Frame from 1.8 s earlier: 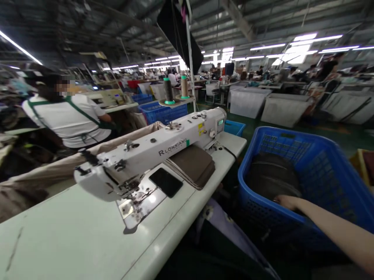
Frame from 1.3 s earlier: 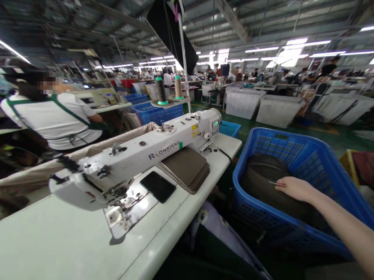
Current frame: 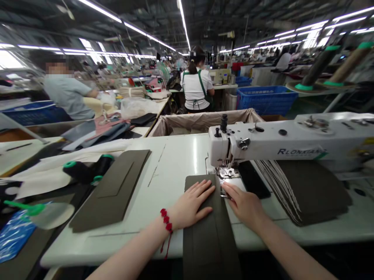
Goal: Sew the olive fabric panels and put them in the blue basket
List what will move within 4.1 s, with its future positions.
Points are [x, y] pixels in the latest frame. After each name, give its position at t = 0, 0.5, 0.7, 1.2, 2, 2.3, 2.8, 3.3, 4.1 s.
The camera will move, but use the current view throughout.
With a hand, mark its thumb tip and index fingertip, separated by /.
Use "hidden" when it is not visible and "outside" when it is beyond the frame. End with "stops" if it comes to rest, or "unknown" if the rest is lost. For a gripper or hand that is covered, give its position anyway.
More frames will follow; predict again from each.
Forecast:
olive fabric panel: [207, 229] [208, 224] [209, 221] [209, 222] [209, 210] [208, 199] [205, 182] [201, 168] [199, 158]

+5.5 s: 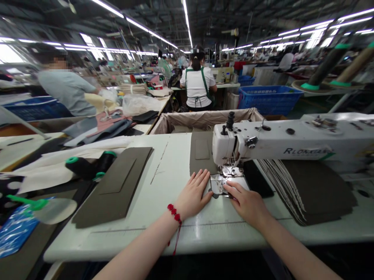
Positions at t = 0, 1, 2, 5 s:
olive fabric panel: [202, 156] [180, 235] [199, 236] hidden
olive fabric panel: [117, 183] [117, 183] [117, 183] [216, 236]
metal thread snips: [228, 196] outside [266, 255] outside
left hand: [212, 193]/[212, 174] [189, 237]/[188, 220] [253, 248]/[254, 252] [204, 233]/[195, 204]
right hand: [234, 197]/[224, 186] outside [268, 265]/[268, 267] outside

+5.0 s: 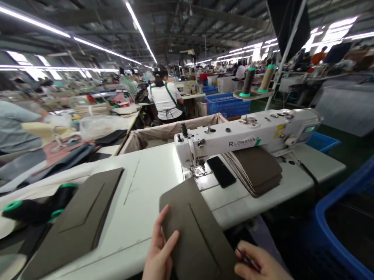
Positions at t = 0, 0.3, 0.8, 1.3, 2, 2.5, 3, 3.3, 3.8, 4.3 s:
olive fabric panel: [195, 232] [184, 229] [182, 221] [186, 214] [187, 213] [187, 213] [185, 205] [182, 195] [179, 181] [175, 171]
metal thread snips: [248, 262] [212, 211] [200, 191] stops
left hand: [175, 228]/[167, 208] [170, 224]/[175, 206] [181, 217]/[184, 194] [191, 209]/[190, 185] unknown
right hand: [231, 262]/[237, 267] [211, 212]/[205, 210] [207, 192]/[196, 182] stops

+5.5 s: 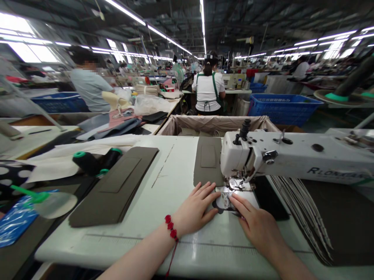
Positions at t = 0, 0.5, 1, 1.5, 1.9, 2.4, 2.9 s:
olive fabric panel: [208, 161] [208, 161] [208, 163] [193, 206] [197, 237] [201, 250] [205, 254]
metal thread snips: [235, 212] [235, 212] [237, 212] [259, 230] outside outside outside
left hand: [217, 211]/[222, 194] [217, 211]/[222, 194] [214, 201]/[213, 181] [201, 221]/[200, 198] [209, 262]/[218, 232] outside/[259, 252] outside
right hand: [245, 216]/[230, 198] [245, 216]/[230, 198] [244, 215]/[231, 197] [264, 235]/[253, 216] outside outside outside

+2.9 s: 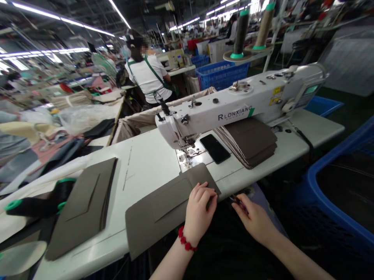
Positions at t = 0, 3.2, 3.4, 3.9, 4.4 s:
olive fabric panel: [85, 204] [196, 203] [186, 200] [186, 202] [188, 195]
metal thread snips: [238, 202] hidden [218, 198] [194, 170] [193, 170]
left hand: [214, 197]/[218, 196] [163, 206]/[161, 189] [165, 200]/[160, 183] [182, 191]/[179, 175] [182, 183]/[183, 166]

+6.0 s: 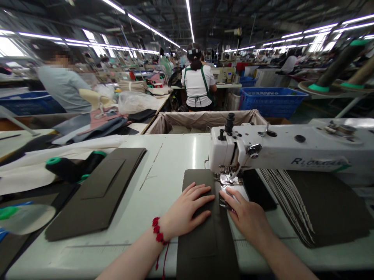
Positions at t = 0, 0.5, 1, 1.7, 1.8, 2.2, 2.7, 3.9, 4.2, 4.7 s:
olive fabric panel: [205, 224] [206, 211] [203, 188] [200, 166] [200, 165] [199, 158] [199, 158] [197, 158] [185, 219] [174, 258]
metal thread snips: [224, 205] [224, 205] [225, 205] [225, 206] [224, 205] [225, 205] [225, 204] [227, 205] [228, 206] outside
left hand: [209, 213]/[217, 198] [208, 208]/[215, 197] [208, 208]/[216, 197] [207, 206]/[215, 194] [207, 205]/[215, 193] [208, 204]/[213, 187] [207, 203]/[213, 186] [206, 199]/[202, 177] [197, 190]/[190, 176] [207, 250]/[213, 221]
right hand: [232, 208]/[221, 192] [233, 207]/[221, 193] [233, 208]/[222, 193] [234, 208]/[222, 192] [234, 208]/[221, 192] [234, 208]/[222, 193] [234, 208]/[221, 193] [234, 208]/[223, 192] [234, 209]/[223, 194] outside

